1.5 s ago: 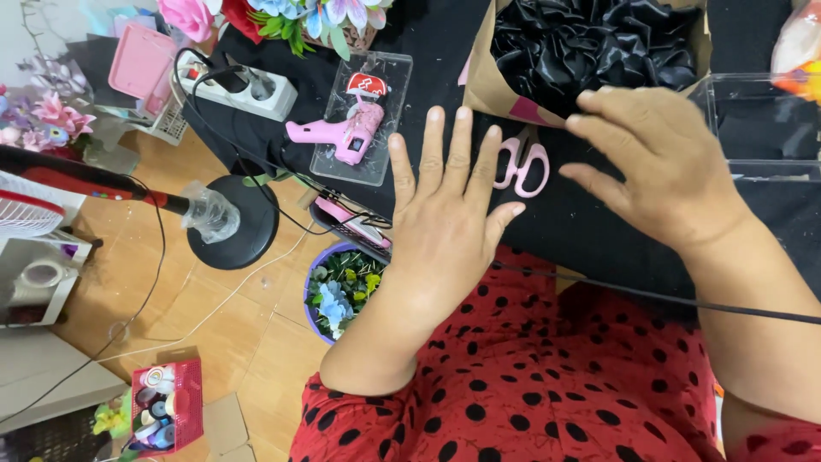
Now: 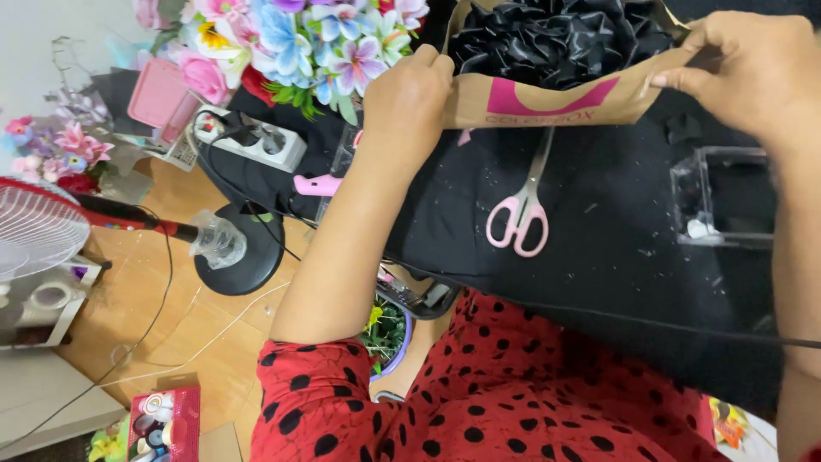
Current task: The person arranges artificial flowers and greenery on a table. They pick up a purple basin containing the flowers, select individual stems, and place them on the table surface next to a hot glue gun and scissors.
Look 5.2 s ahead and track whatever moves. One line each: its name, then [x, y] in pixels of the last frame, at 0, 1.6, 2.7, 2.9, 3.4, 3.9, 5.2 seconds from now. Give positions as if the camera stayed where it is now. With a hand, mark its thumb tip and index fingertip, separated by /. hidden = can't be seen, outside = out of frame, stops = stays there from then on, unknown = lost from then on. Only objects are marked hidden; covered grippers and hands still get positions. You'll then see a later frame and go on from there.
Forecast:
purple basin of artificial leaves: [382, 336] [382, 336] [363, 319] [366, 319] [367, 322] [352, 321] [203, 311]
blue and white flower bunch: [336, 336] [336, 336] [336, 336] [336, 336] [336, 336] [314, 323] [71, 342]
left hand: [427, 89]/[435, 89] [323, 303]/[313, 286] [373, 374]/[376, 382] [382, 368]/[387, 373] [385, 364]/[393, 363] [368, 360]/[366, 358] [167, 452]/[162, 443]

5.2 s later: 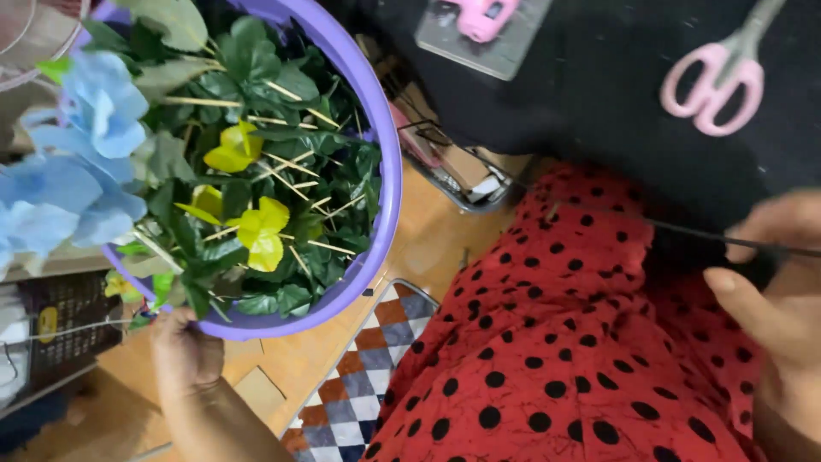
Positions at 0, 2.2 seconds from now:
purple basin of artificial leaves: [237, 160] outside
blue and white flower bunch: [74, 167] outside
yellow leaf sprig on a wooden stick: [260, 231] outside
left hand: [201, 312]/[195, 302] outside
right hand: [702, 270]/[760, 225] outside

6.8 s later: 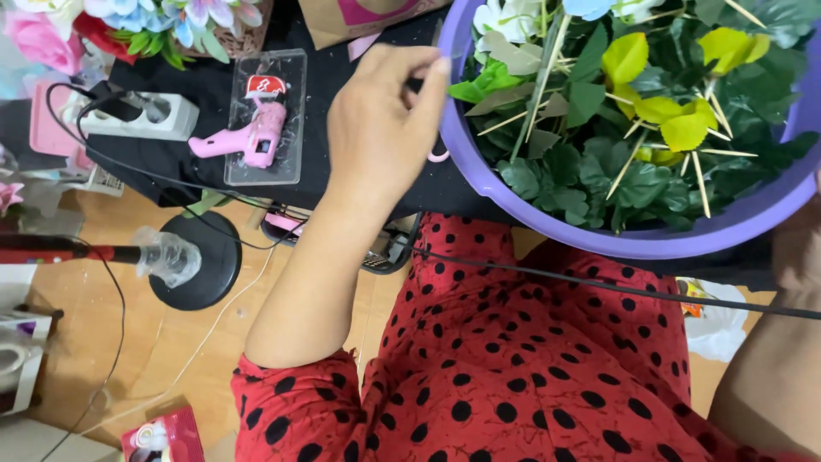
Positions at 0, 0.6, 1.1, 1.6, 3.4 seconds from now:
blue and white flower bunch: [545, 26] outside outside outside [369, 52]
left hand: [440, 68]/[443, 63] [542, 10]/[528, 48] outside [342, 36]/[356, 35] [310, 118]/[319, 102]
right hand: outside/[805, 134] [813, 173]/[802, 138] [808, 169]/[798, 134] [796, 170]/[788, 141] unknown

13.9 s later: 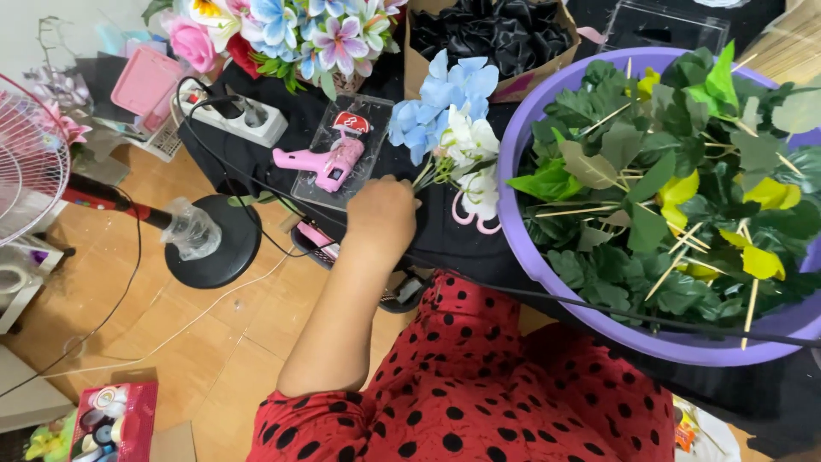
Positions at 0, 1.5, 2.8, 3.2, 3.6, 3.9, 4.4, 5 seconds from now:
yellow leaf sprig on a wooden stick: [754, 259] [754, 259] [754, 259] [754, 259] [758, 275] outside [715, 140] [661, 124]
green leaf sprig on a wooden stick: [644, 212] [644, 212] [644, 212] [644, 212] [623, 202] [621, 162] [638, 104] [583, 100]
left hand: [412, 203]/[403, 198] [487, 199]/[485, 176] [498, 213]/[501, 172] [545, 210]/[542, 208] [507, 212]/[526, 223] [559, 195]/[559, 201] [627, 181]/[637, 148] [603, 159]/[614, 144]

